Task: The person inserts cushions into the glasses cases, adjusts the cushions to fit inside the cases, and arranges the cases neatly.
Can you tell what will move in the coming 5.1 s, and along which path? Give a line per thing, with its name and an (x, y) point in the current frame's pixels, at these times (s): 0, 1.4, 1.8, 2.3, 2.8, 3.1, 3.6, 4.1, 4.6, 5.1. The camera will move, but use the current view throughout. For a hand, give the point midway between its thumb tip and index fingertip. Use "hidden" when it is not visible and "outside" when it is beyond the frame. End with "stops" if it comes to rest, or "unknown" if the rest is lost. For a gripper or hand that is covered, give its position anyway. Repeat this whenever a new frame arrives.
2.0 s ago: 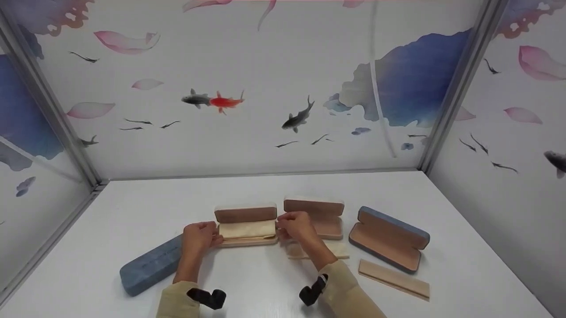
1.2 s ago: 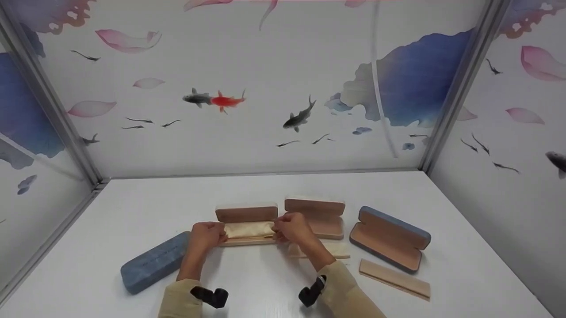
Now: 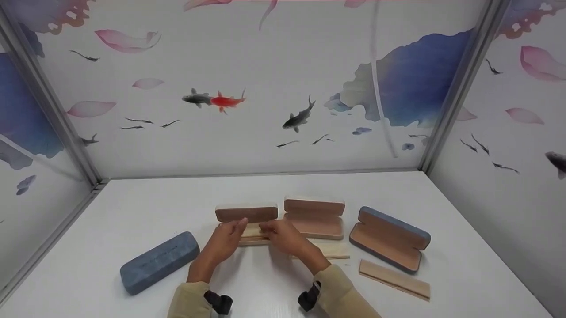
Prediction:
left hand: (252, 223) (226, 207) (227, 208) (226, 210) (228, 216) (228, 217) (232, 223) (228, 219) (228, 221) (229, 224)
right hand: (266, 229) (281, 207) (281, 201) (278, 205) (275, 213) (274, 217) (274, 221) (273, 223) (279, 224) (278, 229)

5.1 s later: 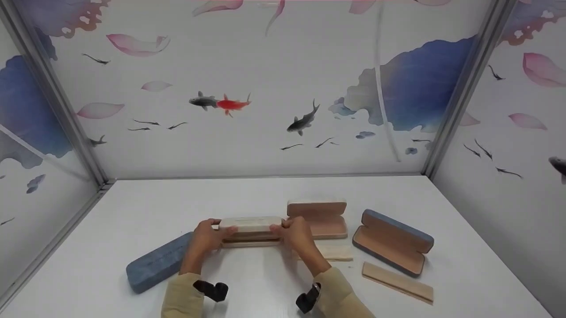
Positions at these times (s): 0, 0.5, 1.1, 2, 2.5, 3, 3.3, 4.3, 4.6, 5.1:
left hand: (234, 225) (233, 226) (234, 229) (233, 231) (233, 232) (231, 225) (234, 212) (292, 219) (294, 227) (295, 237)
right hand: (282, 231) (280, 233) (279, 229) (281, 231) (279, 234) (282, 231) (290, 220) (341, 231) (345, 237) (347, 244)

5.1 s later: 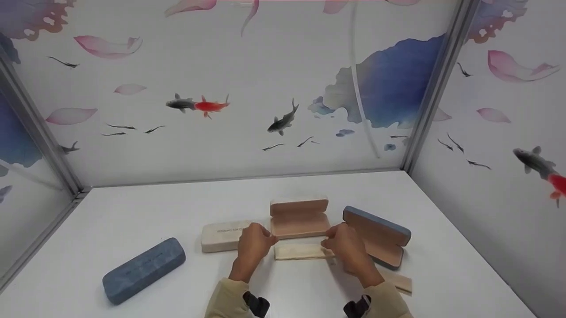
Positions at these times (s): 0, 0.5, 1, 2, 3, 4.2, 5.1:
folded cream cloth cushion: (304, 252) (303, 253) (301, 253) (302, 241) (299, 221) stops
left hand: (278, 237) (281, 255) (281, 252) (279, 236) (278, 217) stops
right hand: (329, 241) (327, 245) (327, 249) (328, 237) (327, 218) stops

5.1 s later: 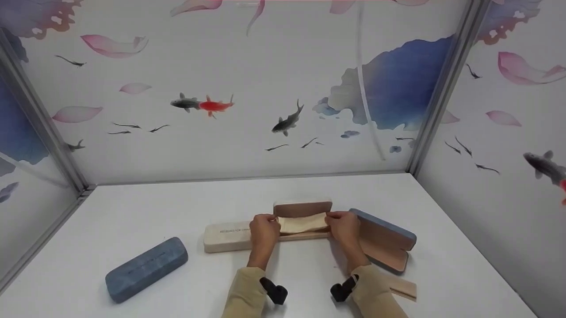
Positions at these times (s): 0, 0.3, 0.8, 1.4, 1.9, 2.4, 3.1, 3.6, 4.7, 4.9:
left hand: (280, 220) (283, 223) (278, 217) (275, 215) (279, 207) (281, 200) (287, 205) (283, 201) (285, 206) (286, 208)
right hand: (330, 216) (330, 216) (331, 215) (333, 217) (332, 213) (334, 201) (334, 204) (333, 206) (329, 213) (331, 212)

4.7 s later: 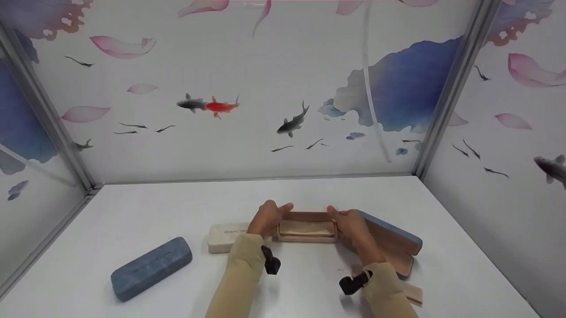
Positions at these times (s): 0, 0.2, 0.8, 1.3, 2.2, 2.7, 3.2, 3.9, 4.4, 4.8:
left hand: (289, 208) (290, 210) (291, 217) (292, 220) (290, 221) (288, 224) (288, 226) (290, 218) (300, 208) (314, 200)
right hand: (334, 216) (335, 214) (337, 217) (335, 221) (336, 226) (338, 227) (337, 227) (339, 216) (345, 208) (366, 211)

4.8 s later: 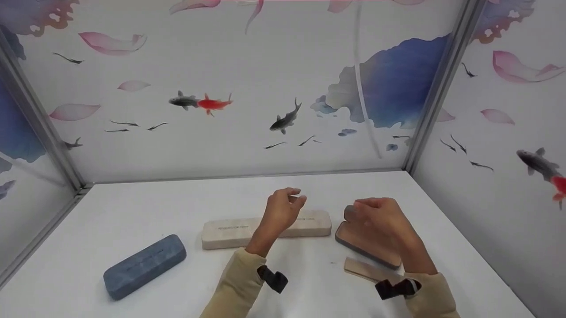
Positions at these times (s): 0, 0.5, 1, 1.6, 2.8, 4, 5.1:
folded tan cloth cushion: (370, 273) (370, 273) (370, 273) (370, 273) (386, 268) (390, 262) (383, 244)
left hand: (308, 195) (332, 198) (349, 216) (346, 236) (352, 262) (353, 259) (346, 235)
right hand: (358, 205) (382, 216) (407, 234) (409, 259) (405, 275) (405, 277) (395, 255)

